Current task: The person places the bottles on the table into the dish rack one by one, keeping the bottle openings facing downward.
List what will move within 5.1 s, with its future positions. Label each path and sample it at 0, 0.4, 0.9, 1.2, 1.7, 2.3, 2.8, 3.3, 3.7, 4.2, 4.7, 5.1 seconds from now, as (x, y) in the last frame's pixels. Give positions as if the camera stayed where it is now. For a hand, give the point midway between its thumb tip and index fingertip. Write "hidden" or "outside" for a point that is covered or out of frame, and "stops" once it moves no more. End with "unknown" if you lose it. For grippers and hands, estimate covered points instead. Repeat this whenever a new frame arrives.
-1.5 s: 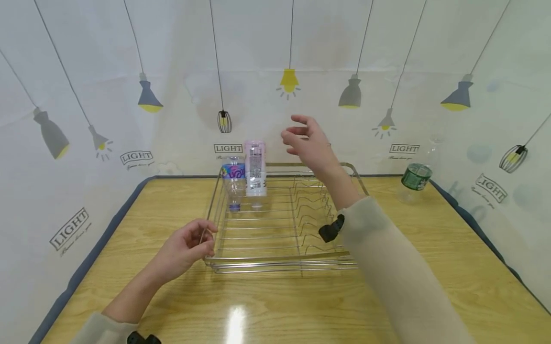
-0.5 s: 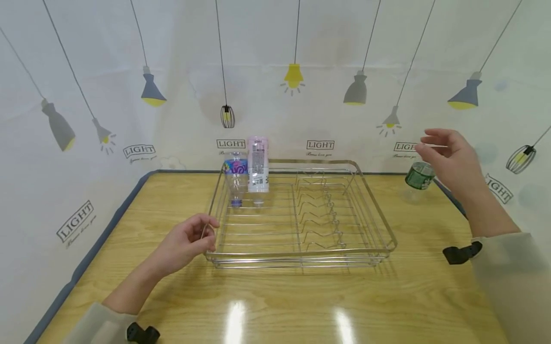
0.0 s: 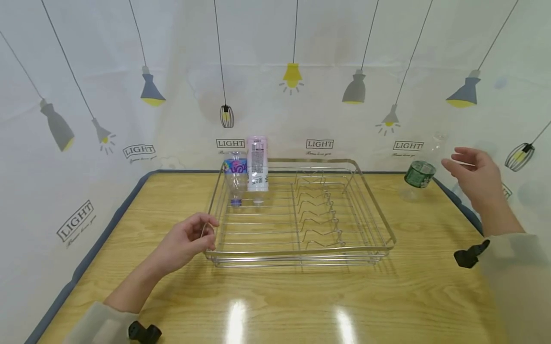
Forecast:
clear plastic bottle with green label: (422, 171) (422, 171) (419, 170) (419, 171) (417, 170) (417, 158) (388, 157) (345, 178) (328, 190) (317, 200) (318, 209) (314, 208)
left hand: (220, 230) (220, 230) (220, 230) (219, 230) (221, 229) (221, 227) (208, 219) (232, 210) (267, 204) (286, 194) (286, 198) (281, 198)
right hand: (441, 154) (435, 155) (426, 157) (424, 159) (421, 157) (420, 145) (390, 144) (343, 164) (324, 176) (311, 191) (306, 205) (314, 199)

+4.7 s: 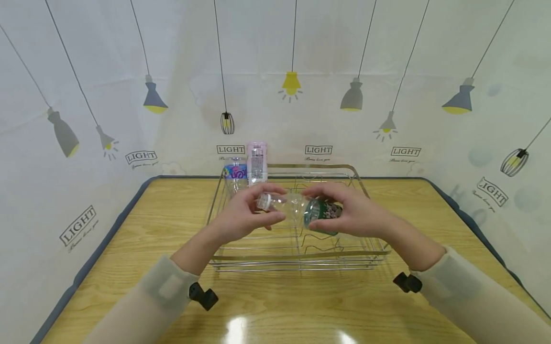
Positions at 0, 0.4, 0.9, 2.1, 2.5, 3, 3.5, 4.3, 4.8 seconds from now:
clear plastic bottle with green label: (315, 213) (312, 212) (296, 206) (295, 210) (292, 209) (290, 201) (290, 191) stops
left hand: (285, 203) (279, 203) (260, 199) (276, 212) (278, 212) (276, 206) (277, 200) stops
right hand: (304, 209) (312, 204) (325, 203) (327, 197) (323, 188) (326, 174) (313, 181) (294, 182) (293, 180)

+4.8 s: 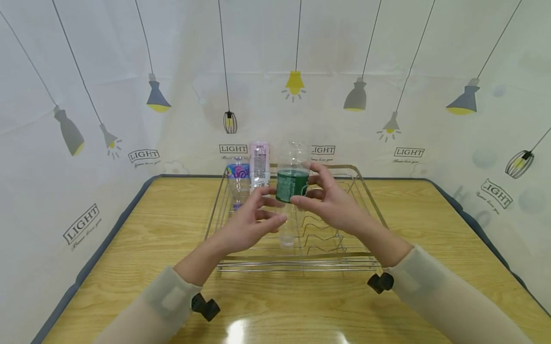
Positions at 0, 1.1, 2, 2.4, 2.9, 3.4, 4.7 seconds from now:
clear plastic bottle with green label: (292, 190) (308, 172) (302, 150) (290, 141) (280, 136) (279, 137) (282, 164)
left hand: (283, 200) (224, 204) (223, 221) stops
right hand: (296, 180) (314, 164) (308, 142) (297, 135) (286, 130) (285, 131) (286, 157)

